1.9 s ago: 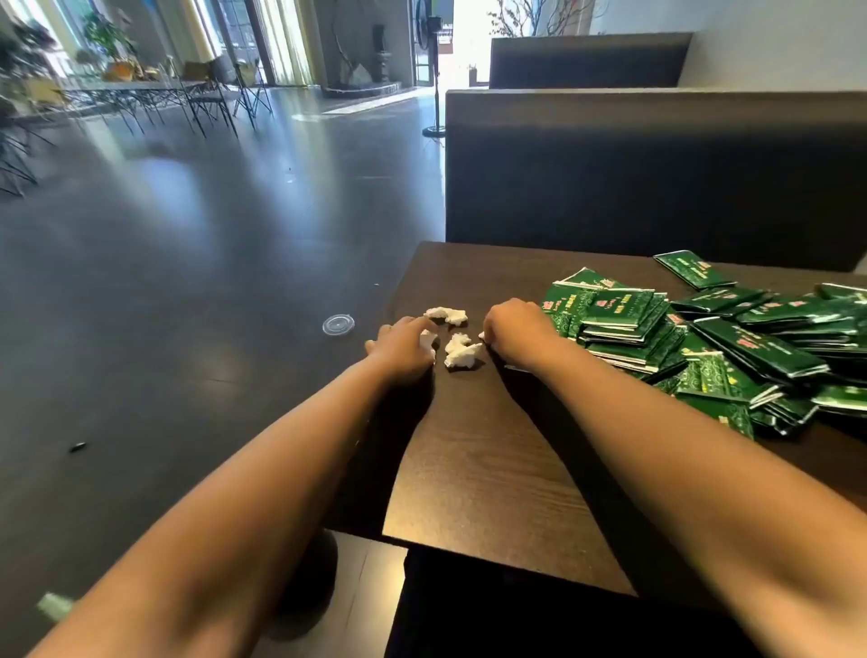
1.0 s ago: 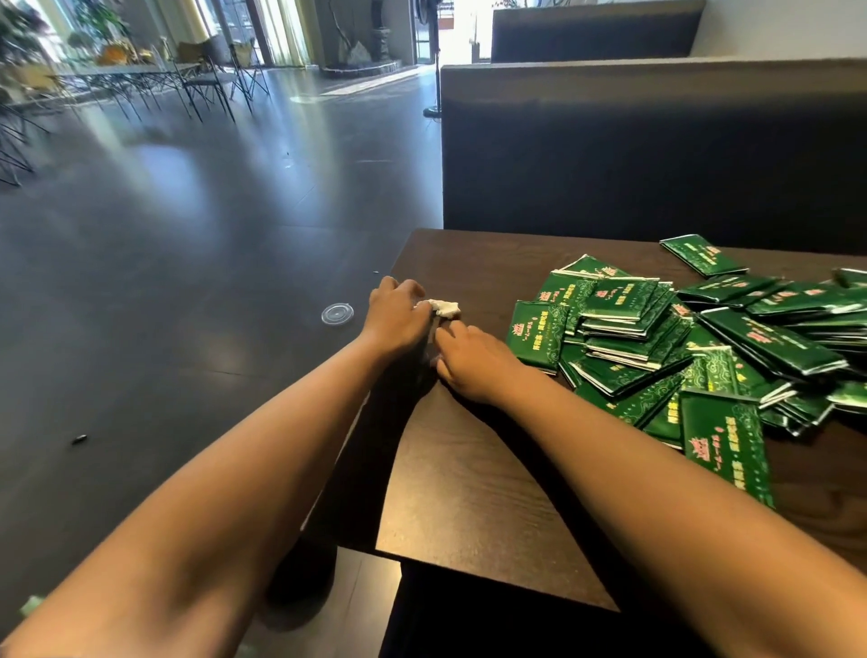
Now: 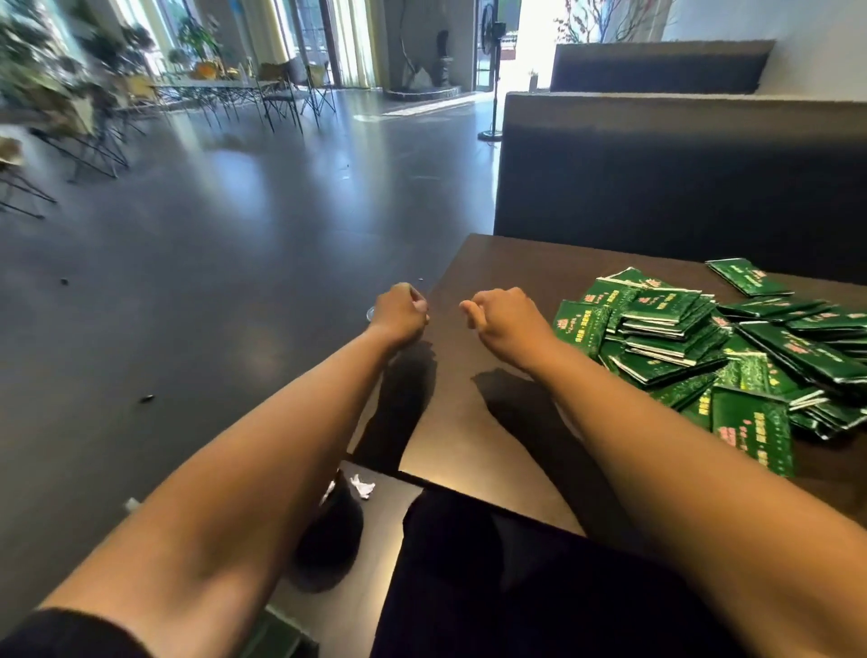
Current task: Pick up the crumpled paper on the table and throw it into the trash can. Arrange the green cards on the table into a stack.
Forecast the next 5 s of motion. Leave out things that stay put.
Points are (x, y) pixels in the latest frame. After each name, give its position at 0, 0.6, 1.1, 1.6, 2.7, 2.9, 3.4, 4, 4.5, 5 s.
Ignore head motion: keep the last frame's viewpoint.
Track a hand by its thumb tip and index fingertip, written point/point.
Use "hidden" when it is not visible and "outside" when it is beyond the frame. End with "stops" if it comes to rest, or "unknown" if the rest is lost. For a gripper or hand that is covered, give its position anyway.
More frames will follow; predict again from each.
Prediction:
green card: (580, 327) (580, 327) (580, 327) (580, 327) (580, 327) (580, 327) (580, 327) (580, 327) (588, 322) (617, 307)
left hand: (416, 306)/(421, 312) (208, 424)/(200, 431) (263, 470)/(269, 474) (284, 512)/(287, 500) (263, 489)/(273, 485) (243, 465)/(254, 463) (230, 373)/(244, 364) (537, 351)/(528, 326) (586, 344)/(582, 294) (582, 320)/(559, 266)
right hand: (463, 301)/(474, 328) (190, 391)/(196, 435) (309, 467)/(297, 479) (293, 500)/(313, 485) (289, 480)/(286, 467) (269, 457)/(261, 444) (226, 371)/(225, 360) (561, 368)/(569, 341) (593, 343)/(603, 325) (640, 321)/(649, 274)

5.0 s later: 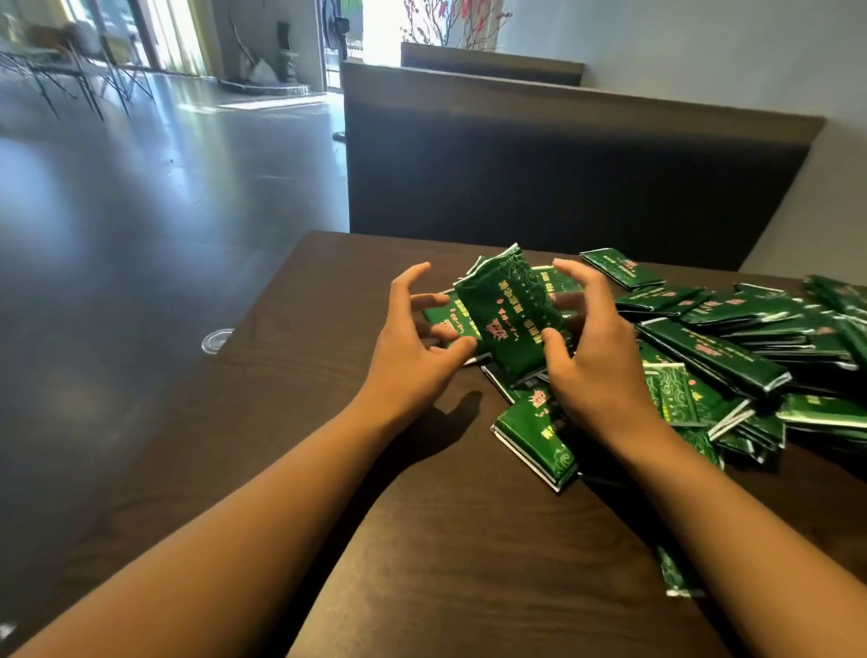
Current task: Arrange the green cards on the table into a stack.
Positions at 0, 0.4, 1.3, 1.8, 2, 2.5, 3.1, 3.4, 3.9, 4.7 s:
green card: (512, 315) (471, 307) (391, 301) (438, 323) hidden hidden hidden hidden hidden hidden
green card: (454, 323) (454, 323) (466, 327) (505, 306) (491, 322) (374, 300) (382, 305) (407, 332) hidden hidden
green card: hidden hidden hidden hidden hidden (456, 331) (462, 333) (477, 293) (410, 311) (400, 318)
green card: hidden hidden hidden hidden hidden (492, 298) (492, 298) (492, 298) (492, 298) (481, 315)
left hand: (473, 338)/(432, 263) (449, 321)/(446, 295) (380, 301)/(371, 279) (451, 330)/(446, 309) (456, 338)/(463, 292) (364, 302)/(341, 278) (366, 308)/(354, 283) (375, 312)/(357, 265) (402, 314)/(380, 264) (390, 321)/(368, 268)
right hand: (547, 333)/(553, 267) (514, 294)/(493, 256) (467, 364)/(484, 326) (498, 315)/(515, 262) (483, 328)/(503, 270) (436, 370)/(459, 365) (480, 356)/(474, 298) (532, 345)/(516, 310) (468, 379)/(443, 319) (459, 363)/(478, 340)

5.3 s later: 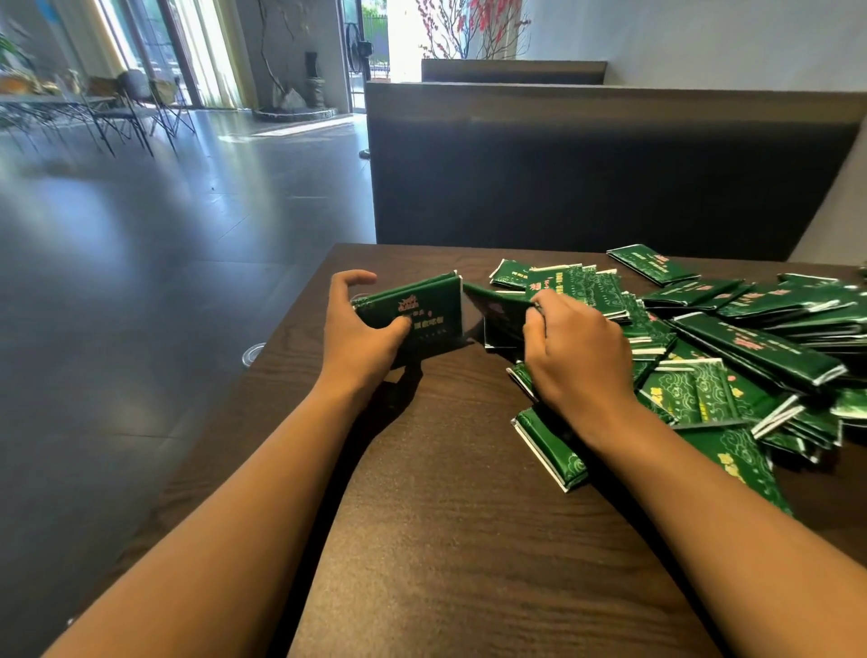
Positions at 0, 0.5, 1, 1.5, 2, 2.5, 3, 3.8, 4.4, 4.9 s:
green card: (501, 315) (471, 345) (439, 326) (440, 324) (438, 325) (437, 330) hidden hidden hidden hidden
green card: hidden hidden (514, 319) (522, 319) (524, 301) (529, 278) (462, 339) (443, 332) (434, 330) hidden
green card: hidden hidden hidden hidden hidden hidden hidden (518, 328) (533, 305) (473, 345)
left hand: (409, 322)/(378, 278) (417, 294)/(413, 288) (430, 332)/(400, 278) (430, 337)/(400, 278) (425, 332)/(390, 275) (412, 318)/(397, 285) (449, 339)/(425, 285) (430, 330)/(405, 283) (416, 322)/(396, 283) (443, 295)/(424, 286)
right hand: (537, 306)/(543, 329) (515, 313)/(517, 289) (528, 340)/(543, 283) (546, 349)/(538, 297) (564, 310)/(547, 294) (580, 291)/(583, 275) (500, 332)/(507, 303) (495, 351)/(519, 331) (572, 300)/(564, 310) (516, 337)/(525, 332)

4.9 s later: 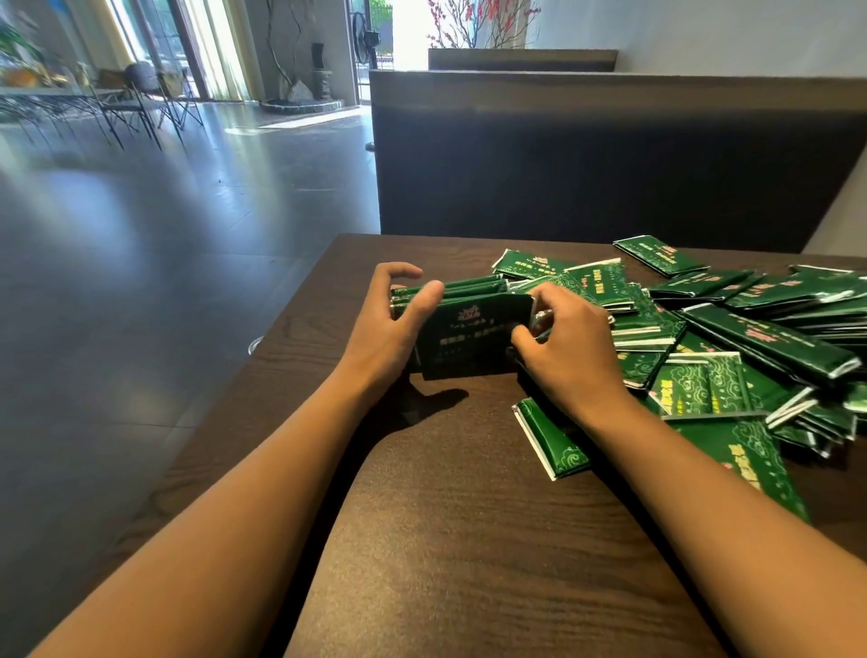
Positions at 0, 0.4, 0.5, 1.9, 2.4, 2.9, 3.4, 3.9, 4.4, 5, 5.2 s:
green card: (473, 335) (458, 325) (459, 326) hidden hidden hidden hidden hidden hidden hidden hidden
green card: (553, 437) (553, 437) (553, 437) (480, 346) (466, 338) (454, 326) (440, 319) (428, 313) (426, 314) hidden hidden
green card: hidden hidden hidden hidden hidden hidden (518, 323) (512, 331) (525, 315) (496, 319) (485, 332)
left hand: (442, 284)/(423, 275) (452, 330)/(425, 274) (456, 333)/(424, 272) (444, 297)/(434, 275) (456, 335)/(425, 261) (448, 332)/(416, 265) (437, 320)/(395, 261) (429, 312)/(387, 263) (425, 307)/(386, 264) (436, 299)/(416, 268) (453, 292)/(422, 265)
right hand: (517, 328)/(526, 322) (531, 311)/(525, 281) (548, 309)/(528, 303) (508, 330)/(495, 301) (506, 329)/(532, 261) (476, 338)/(513, 264) (498, 352)/(523, 338) (501, 355)/(495, 337) (576, 273)/(559, 264) (533, 309)/(538, 298) (524, 312)/(533, 301)

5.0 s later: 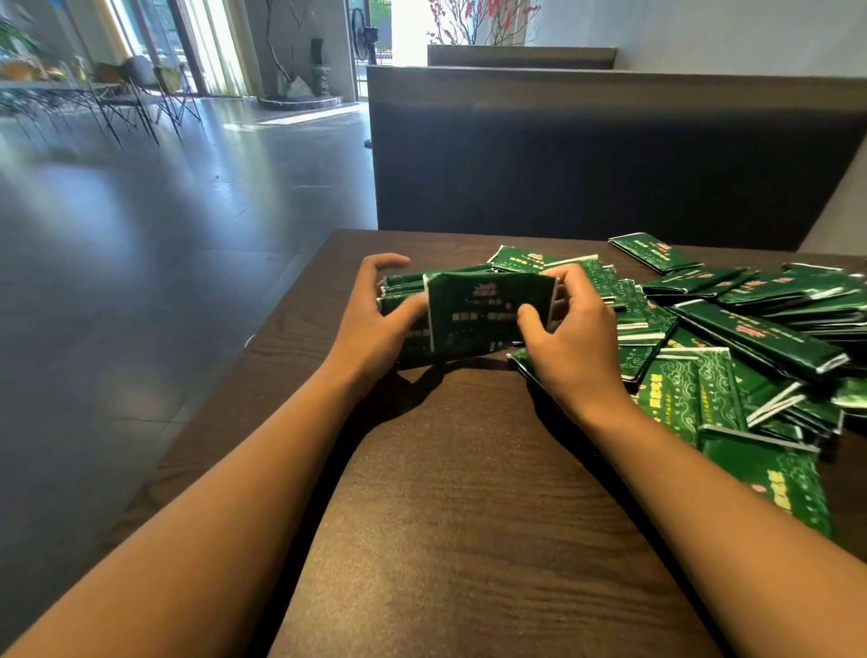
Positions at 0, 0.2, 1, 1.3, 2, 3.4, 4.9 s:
green card: (489, 313) (478, 326) (428, 307) (427, 311) (428, 309) hidden hidden
green card: hidden hidden (511, 300) (501, 312) (504, 309) (488, 317) (452, 321)
left hand: (429, 293)/(410, 262) (446, 285)/(416, 259) (429, 314)/(386, 253) (428, 318)/(386, 254) (420, 319)/(389, 256) (428, 299)/(409, 261) (438, 327)/(412, 263)
right hand: (525, 304)/(531, 292) (517, 307)/(525, 295) (490, 342)/(494, 305) (483, 345)/(494, 299) (505, 324)/(509, 337) (530, 303)/(528, 298) (548, 338)/(542, 311)

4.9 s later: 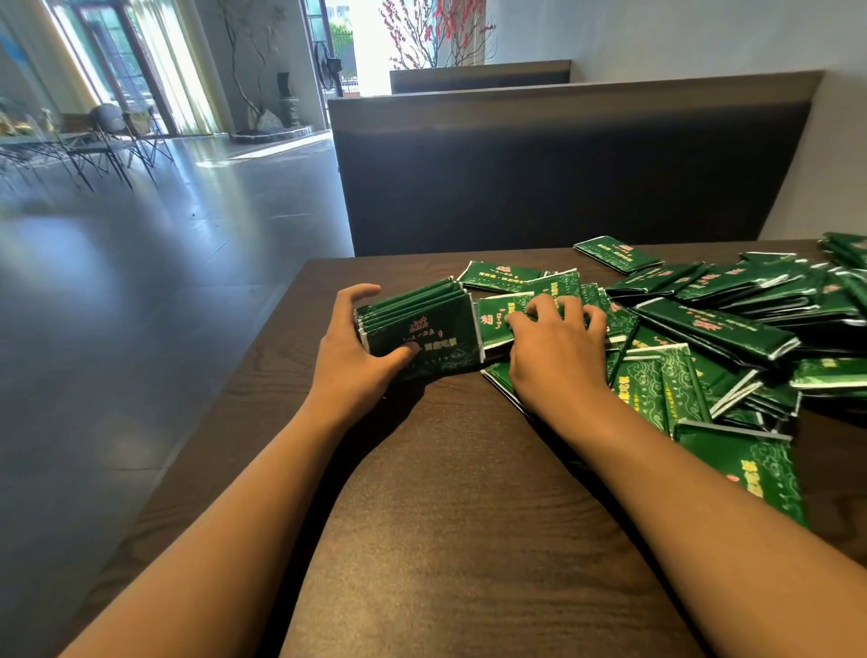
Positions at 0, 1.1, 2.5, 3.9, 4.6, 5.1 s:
green card: (424, 342) (408, 335) hidden hidden hidden hidden
green card: (509, 320) (528, 277) (430, 348) (394, 329) stops
green card: hidden (496, 333) (496, 333) (482, 331) (488, 307) (487, 315)
left hand: (411, 350)/(380, 290) (409, 350)/(367, 286) (421, 354)/(383, 280) (393, 339)/(344, 285) stops
right hand: (520, 349)/(512, 324) (580, 284)/(568, 274) (473, 346)/(487, 280) (452, 362)/(482, 344) (518, 296)/(510, 298) (508, 322)/(505, 279)

